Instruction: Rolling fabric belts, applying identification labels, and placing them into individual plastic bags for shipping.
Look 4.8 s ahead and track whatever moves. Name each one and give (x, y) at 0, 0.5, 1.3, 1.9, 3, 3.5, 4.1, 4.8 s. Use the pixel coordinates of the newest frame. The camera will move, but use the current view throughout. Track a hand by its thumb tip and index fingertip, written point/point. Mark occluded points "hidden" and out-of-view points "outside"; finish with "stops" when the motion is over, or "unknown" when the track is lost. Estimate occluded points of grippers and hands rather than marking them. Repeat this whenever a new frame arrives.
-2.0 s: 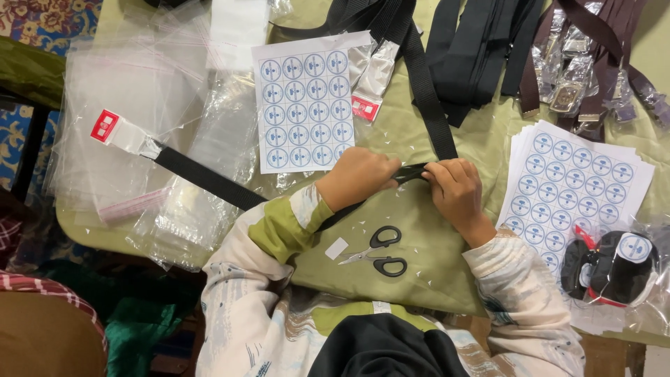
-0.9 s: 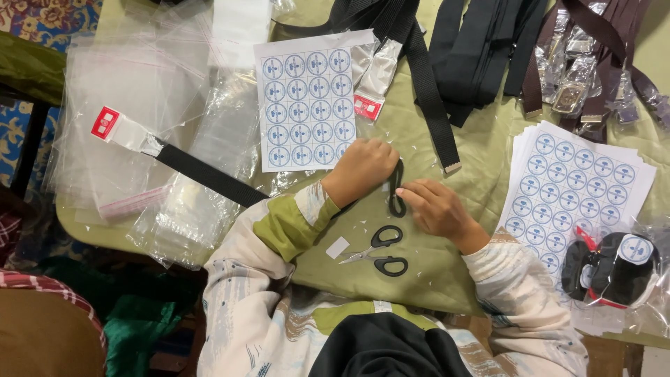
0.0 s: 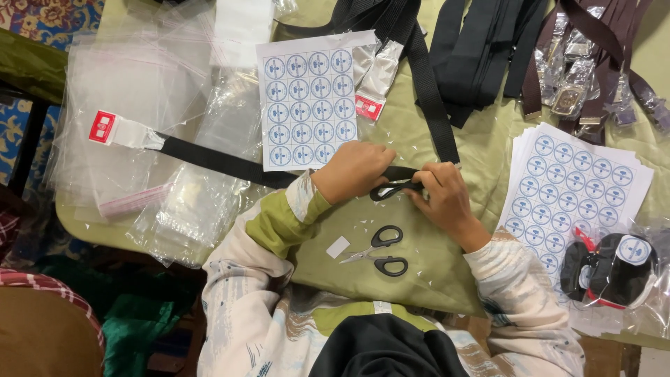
black fabric belt with red tag: (281, 180) (297, 165) (304, 166) (323, 165) (337, 159) (339, 168) (344, 163) (345, 162)
left hand: (384, 181)/(384, 165) (390, 175)/(391, 166) (395, 162)/(396, 158) (405, 170)/(405, 167) (389, 177)/(397, 159) (398, 179)/(403, 174) (406, 173)/(411, 168) (413, 179)/(412, 167)
right hand: (407, 189)/(417, 181) (426, 170)/(441, 164) (420, 205)/(414, 184) (404, 197)/(421, 156) (420, 188)/(425, 164) (427, 175)/(434, 167) (418, 179)/(425, 165) (419, 177)/(424, 167)

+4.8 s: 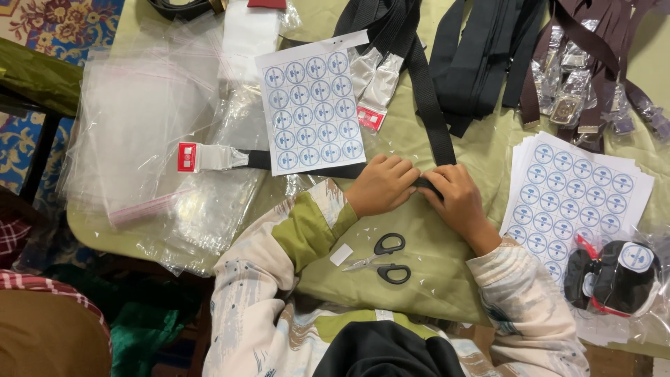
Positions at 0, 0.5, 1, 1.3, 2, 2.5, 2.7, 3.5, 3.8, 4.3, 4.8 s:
black fabric belt with red tag: (348, 172) (350, 171) (351, 171) (351, 170) (350, 172) (351, 171) (352, 171) (402, 198) (403, 201) (413, 186) (404, 193)
left hand: (414, 188)/(413, 176) (412, 187)/(413, 176) (410, 186)/(412, 176) (410, 186)/(412, 176) (409, 185)/(413, 176) (416, 190)/(416, 174) (416, 192)/(416, 174) (410, 174)/(418, 159) (414, 180)/(426, 168) (404, 175)/(417, 169) (404, 170)/(413, 161)
right hand: (420, 186)/(425, 176) (420, 187)/(425, 177) (420, 186)/(425, 176) (420, 186)/(425, 176) (420, 187)/(424, 176) (420, 187)/(424, 175) (419, 187)/(424, 176) (420, 214)/(409, 189) (417, 202)/(419, 178) (425, 193)/(432, 171) (415, 213)/(420, 187)

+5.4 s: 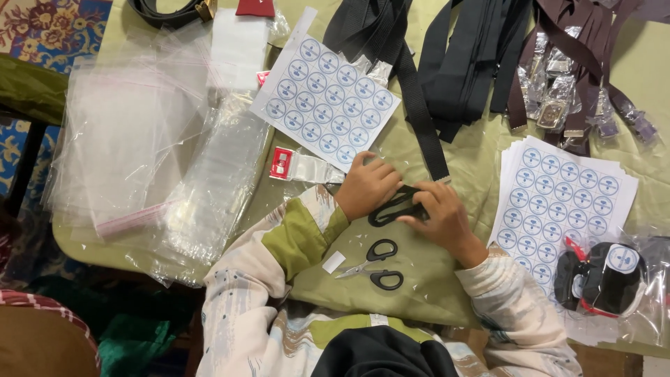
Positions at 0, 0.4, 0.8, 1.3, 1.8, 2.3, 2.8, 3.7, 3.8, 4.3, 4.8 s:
black fabric belt with red tag: (396, 204) (409, 185) (412, 187) (407, 184) (416, 186) (411, 185) (422, 178) (425, 184) (423, 186) stops
left hand: (403, 185)/(400, 174) (407, 192)/(400, 172) (400, 177)/(404, 164) (407, 214)/(418, 194) (408, 204)/(404, 166) (402, 180)/(418, 180) (410, 206)/(414, 160) (402, 194)/(411, 178) (401, 193)/(409, 181) (399, 189)/(402, 188) (369, 143)/(378, 132)
right hand: (397, 220)/(416, 202) (417, 191)/(434, 171) (409, 208)/(423, 177) (403, 209)/(419, 173) (418, 198)/(435, 182) (424, 198)/(430, 179) (422, 195)/(427, 177) (417, 208)/(405, 205) (416, 208)/(400, 201) (403, 215)/(402, 191) (401, 215)/(404, 187)

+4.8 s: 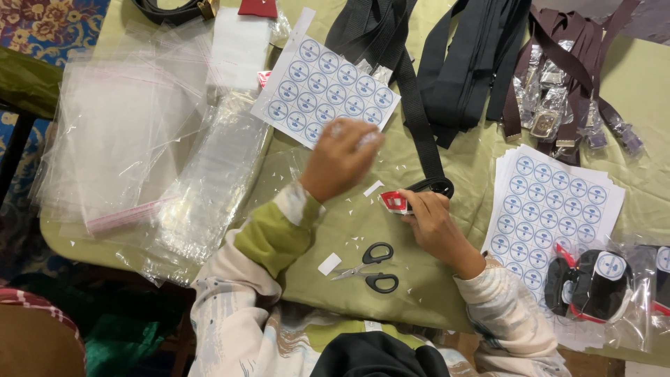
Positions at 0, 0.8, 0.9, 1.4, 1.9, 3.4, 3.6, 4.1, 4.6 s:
black fabric belt with red tag: (420, 193) (419, 190) (419, 191) (423, 193) (403, 223) (418, 213) (426, 201) (436, 192) (439, 189)
clear plastic bag: hidden (179, 70) (187, 48) (383, 116) (376, 123) (398, 151) (405, 160) (414, 163) (425, 134)
left hand: (369, 144)/(379, 134) (167, 77)/(152, 78) (211, 77)/(160, 57) (354, 142)/(367, 135) (362, 145)/(373, 143) (393, 199)/(427, 193) (387, 203)/(429, 192) (415, 226)/(439, 185) (432, 239)/(446, 209)
right hand: (398, 217)/(402, 189) (402, 209)/(400, 191) (402, 209)/(400, 192) (396, 220)/(402, 190) (386, 257)/(387, 242) (409, 251)/(410, 223) (417, 237)/(424, 210) (413, 225)/(427, 204) (412, 226)/(419, 205)

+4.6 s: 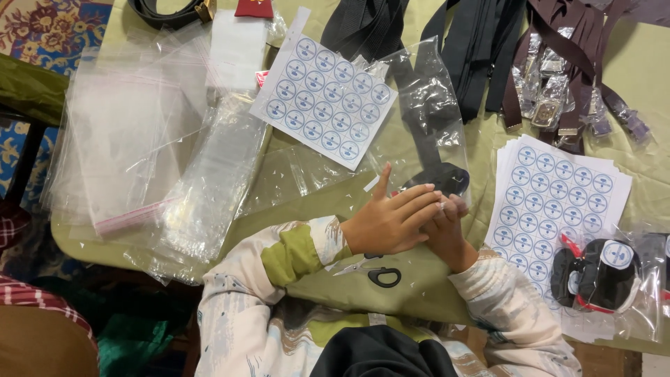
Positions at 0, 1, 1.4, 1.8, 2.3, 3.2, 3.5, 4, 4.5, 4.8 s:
black fabric belt with red tag: (439, 183) (433, 194) (428, 183) (424, 186) (423, 181) (415, 185) (414, 190) stops
clear plastic bag: (421, 128) (427, 147) (417, 154) (416, 162) (414, 164) (410, 154) (419, 162) (420, 162) (427, 166) (430, 177)
left hand: (432, 233)/(444, 202) (383, 166)/(361, 130) (401, 185)/(421, 155) (411, 219)/(413, 157) (407, 204)/(414, 156) (401, 236)/(407, 143) (408, 244)/(418, 167) (411, 248)/(423, 167) (401, 250)/(423, 178) (405, 247)/(424, 188)
right hand: (413, 221)/(419, 200) (410, 227)/(411, 223) (401, 216)/(399, 208) (407, 214)/(410, 204) (412, 212)/(416, 206) (409, 221)/(409, 210) (412, 220)/(408, 211) (400, 226)/(413, 208) (413, 226)/(413, 212) (407, 223)/(409, 209)

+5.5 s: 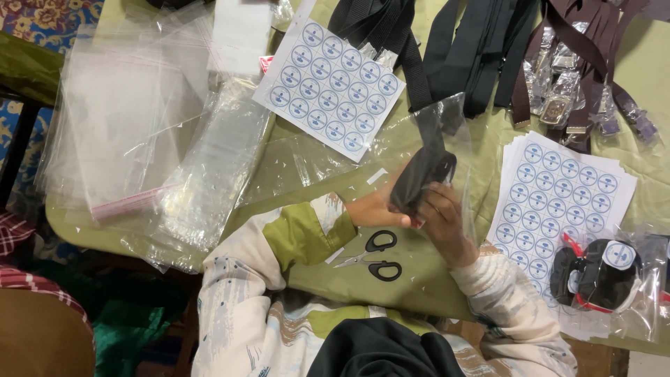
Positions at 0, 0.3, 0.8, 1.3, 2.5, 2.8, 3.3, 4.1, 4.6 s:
black fabric belt with red tag: (422, 182) (423, 181) (429, 178) (428, 176) (428, 176) (430, 176) (428, 177) (415, 162) (424, 168)
clear plastic bag: (427, 176) (432, 180) (439, 184) (437, 185) (437, 186) (437, 186) (435, 186) (432, 181) (439, 183)
left hand: (420, 229)/(430, 173) (405, 226)/(406, 133) (422, 221)/(420, 164) (420, 201)/(428, 162) (423, 236)/(423, 152) (415, 228)/(425, 185) (407, 215)/(419, 144) (409, 206)/(415, 176) (405, 208)/(424, 173)
right hand: (416, 213)/(419, 203) (419, 213)/(420, 202) (417, 205)/(423, 197) (408, 210)/(427, 196) (416, 206)/(422, 194) (416, 204)/(415, 200) (422, 209)/(424, 206) (418, 203)/(409, 188) (428, 198)/(442, 179)

